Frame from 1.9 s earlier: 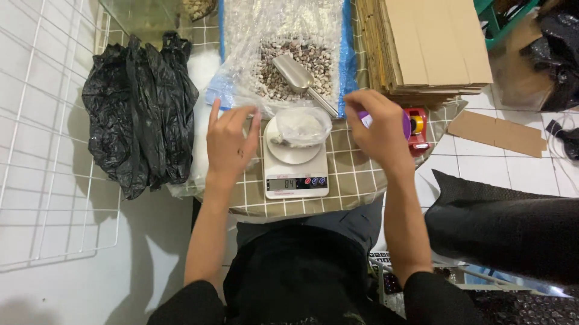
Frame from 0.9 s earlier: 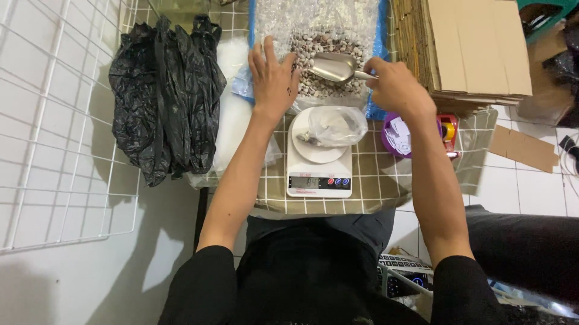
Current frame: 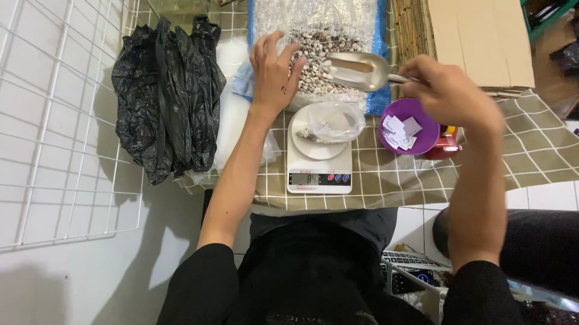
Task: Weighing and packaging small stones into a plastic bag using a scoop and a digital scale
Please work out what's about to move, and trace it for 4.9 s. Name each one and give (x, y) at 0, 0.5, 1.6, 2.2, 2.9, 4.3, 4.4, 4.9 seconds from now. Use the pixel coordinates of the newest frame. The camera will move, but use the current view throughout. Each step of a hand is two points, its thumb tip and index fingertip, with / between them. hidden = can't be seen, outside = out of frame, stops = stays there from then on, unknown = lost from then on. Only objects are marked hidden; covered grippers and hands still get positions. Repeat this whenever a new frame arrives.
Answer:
metal scoop: (369, 73) (400, 97) (405, 55) (361, 62) (341, 58) (396, 97) (397, 98) (394, 93)
left hand: (303, 56)/(299, 49) (315, 150)/(351, 87) (311, 96)/(345, 73) (292, 67)/(292, 62) (286, 68)/(278, 36) stops
right hand: (408, 88)/(401, 80) (450, 105)/(443, 91) (449, 75)/(448, 59) (385, 73)/(384, 72) (360, 76)/(357, 74) (449, 107)/(433, 90) (448, 106)/(432, 92) (451, 102)/(434, 85)

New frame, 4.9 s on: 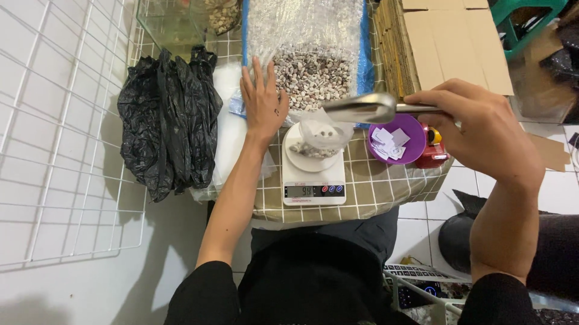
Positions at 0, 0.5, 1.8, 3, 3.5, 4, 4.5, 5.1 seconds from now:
metal scoop: (373, 108) (339, 82) (358, 80) (378, 109) (372, 108) (388, 90) (394, 99) (369, 104)
left hand: (282, 90)/(270, 62) (281, 88)/(271, 61) (286, 81)/(282, 68) (302, 124)/(323, 86) (303, 121)/(322, 86) (267, 67)/(276, 72) (254, 66)/(264, 77) (254, 67)/(264, 77)
right hand: (427, 114)/(410, 99) (366, 89)/(358, 87) (389, 96)/(378, 90) (425, 114)/(406, 102) (422, 111)/(403, 99) (430, 101)/(418, 90) (440, 109)/(423, 96) (424, 102)/(400, 95)

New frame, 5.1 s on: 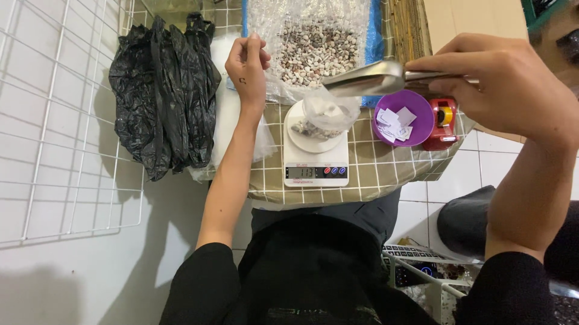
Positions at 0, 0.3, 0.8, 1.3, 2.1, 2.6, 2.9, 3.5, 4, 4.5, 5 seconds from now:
metal scoop: (378, 79) (396, 41) (379, 48) (341, 68) (351, 56) (394, 77) (386, 86) (382, 62) (389, 64) (396, 75) (372, 96)
left hand: (253, 36)/(265, 49) (255, 37)/(265, 50) (255, 37)/(265, 50) (268, 42)/(269, 44) (270, 42)/(272, 47) (271, 42)/(272, 47) (270, 43)/(272, 47) (271, 43)/(272, 48) (272, 46)/(273, 51) (293, 67)/(301, 55) (318, 145)/(316, 95)
right hand: (439, 77)/(413, 69) (451, 56)/(435, 36) (420, 64)/(408, 52) (369, 74)/(361, 71) (383, 73)/(372, 65) (443, 85)/(427, 71) (445, 87)/(420, 73) (419, 88)/(412, 71) (423, 94)/(417, 74) (437, 104)/(430, 84) (428, 94)/(438, 79)

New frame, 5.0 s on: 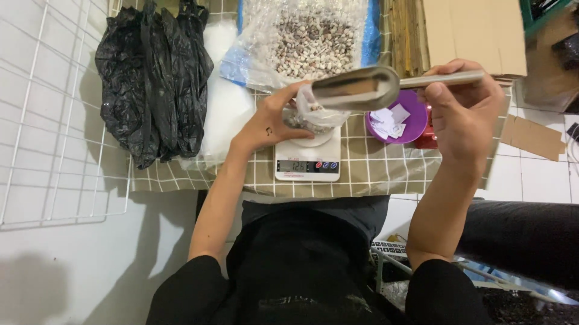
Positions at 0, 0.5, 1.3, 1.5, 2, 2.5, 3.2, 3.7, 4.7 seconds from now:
metal scoop: (371, 88) (352, 98) (335, 89) (341, 86) (370, 71) (377, 44) (374, 66) (335, 58) (334, 65)
left hand: (314, 137)/(314, 85) (315, 134)/(312, 85) (313, 136)/(310, 87) (314, 133)/(311, 88) (312, 133)/(309, 91) (250, 103)/(250, 99) (260, 108)/(260, 107) stops
right hand: (429, 87)/(439, 72) (388, 88)/(401, 69) (366, 53)/(371, 44) (380, 50)/(377, 41) (417, 45)/(416, 39) (397, 56)/(407, 52) (397, 62)/(413, 63) (344, 76)/(363, 79) (390, 135)/(403, 127)

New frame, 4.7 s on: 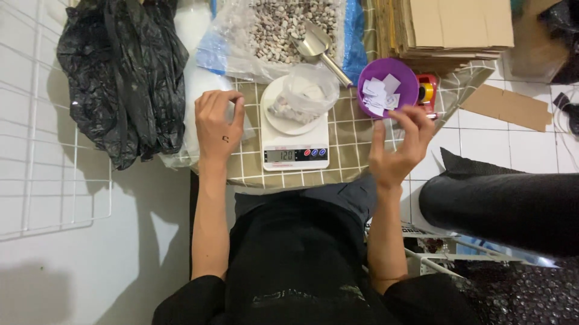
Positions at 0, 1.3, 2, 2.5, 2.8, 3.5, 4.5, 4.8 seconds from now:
small clear plastic bag of stones: (306, 95) (306, 95) (306, 95) (306, 95) (306, 95) (280, 77) (257, 44) (258, 44)
left hand: (242, 98)/(242, 99) (239, 103)/(238, 99) (241, 104)/(242, 101) (244, 104)/(244, 101) (294, 127)/(271, 87) (282, 73)/(290, 63) (266, 54)/(264, 55) (267, 58)/(264, 55)
right hand: (377, 118)/(390, 109) (369, 115)/(350, 120) (363, 112)/(345, 121) (341, 112)/(339, 106) (316, 123)/(344, 85) (307, 41)/(308, 73) (279, 33)/(286, 21) (281, 40)/(291, 25)

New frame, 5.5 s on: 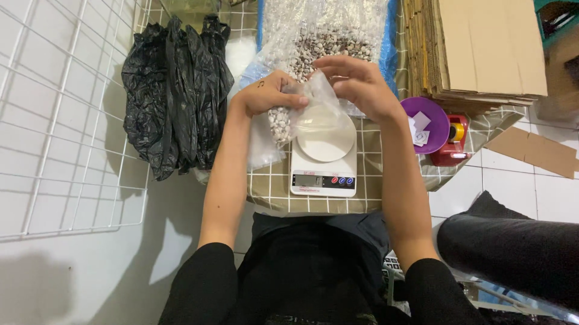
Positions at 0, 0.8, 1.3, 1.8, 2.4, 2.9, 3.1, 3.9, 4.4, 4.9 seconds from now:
small clear plastic bag of stones: (303, 108) (292, 112) (295, 94) (301, 76) (299, 76) (301, 91) (300, 94) (291, 106) stops
left hand: (309, 103)/(293, 110) (301, 104)/(287, 115) (298, 92)/(285, 102) (299, 64)/(289, 79) (293, 68)/(283, 80) (300, 96)/(284, 100) (299, 97)/(285, 104) (289, 104)/(258, 96) (282, 102)/(254, 99) (285, 99)/(265, 106)
right hand: (338, 90)/(316, 66) (336, 93)/(326, 85) (338, 72)/(341, 49) (319, 73)/(327, 64) (354, 51)/(345, 63) (352, 51)/(344, 67) (354, 52)/(345, 68) (339, 86)/(338, 79) (352, 87)/(352, 90) (347, 82)/(356, 77)

